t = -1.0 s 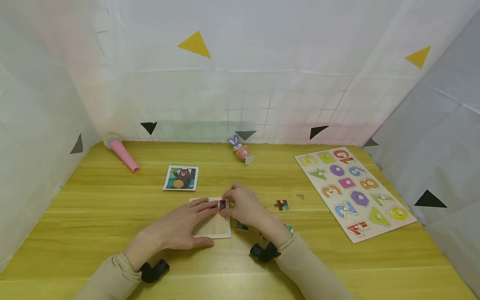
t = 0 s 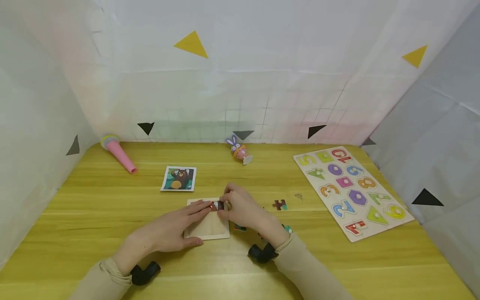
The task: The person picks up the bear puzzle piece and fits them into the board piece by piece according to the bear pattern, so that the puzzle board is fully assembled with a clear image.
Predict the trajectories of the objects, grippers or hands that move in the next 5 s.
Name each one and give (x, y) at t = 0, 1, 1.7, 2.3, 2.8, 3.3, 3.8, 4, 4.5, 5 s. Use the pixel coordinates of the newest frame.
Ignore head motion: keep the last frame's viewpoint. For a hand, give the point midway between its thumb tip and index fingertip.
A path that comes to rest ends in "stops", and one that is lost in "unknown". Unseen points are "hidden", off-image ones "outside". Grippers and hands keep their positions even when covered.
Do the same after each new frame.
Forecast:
left hand: (213, 224) (204, 223) stops
right hand: (223, 208) (225, 205) (252, 203) (252, 209) stops

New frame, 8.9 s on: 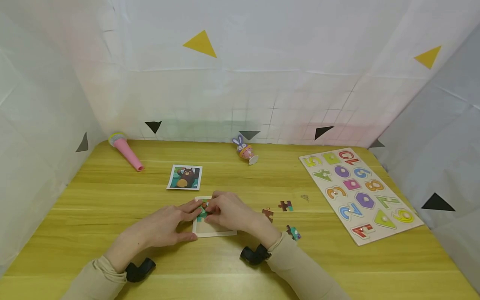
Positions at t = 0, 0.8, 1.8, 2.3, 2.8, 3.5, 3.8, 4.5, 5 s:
right hand: (209, 218) (215, 223) (210, 218) (210, 219) (214, 222) (213, 221) (213, 216) (247, 202) (271, 204)

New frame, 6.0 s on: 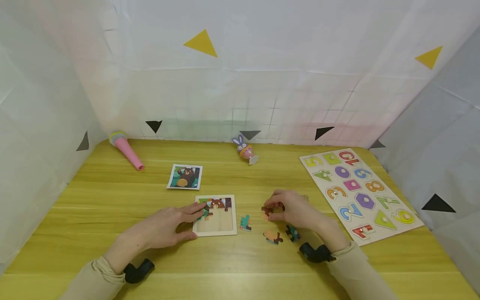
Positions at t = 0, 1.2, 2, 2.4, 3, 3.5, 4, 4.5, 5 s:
brown and orange bear chest puzzle piece: (267, 212) (265, 211) (240, 212) (215, 214) stops
right hand: (270, 214) (269, 213) (245, 214) (222, 217) (218, 215) (219, 213) (222, 214) stops

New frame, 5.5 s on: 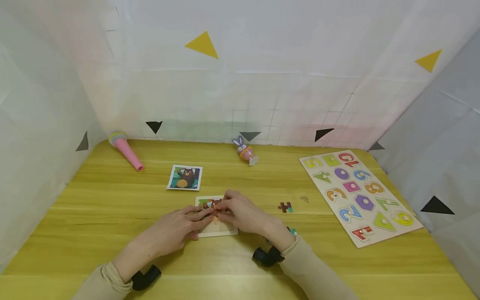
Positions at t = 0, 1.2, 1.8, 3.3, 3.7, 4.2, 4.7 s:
right hand: (221, 214) (222, 215) (228, 213) (291, 206) stops

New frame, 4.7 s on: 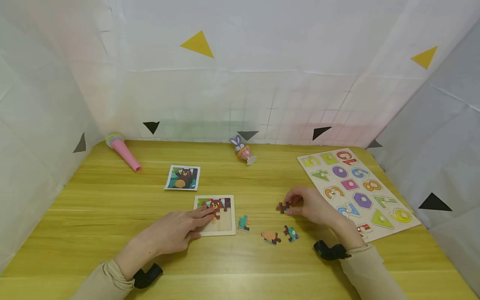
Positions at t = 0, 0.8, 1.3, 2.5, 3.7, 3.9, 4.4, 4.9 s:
brown and teal edge puzzle piece: (283, 208) (281, 207) (274, 206) (231, 208) (225, 213) stops
right hand: (290, 208) (288, 210) (280, 209) (237, 210) (230, 215) stops

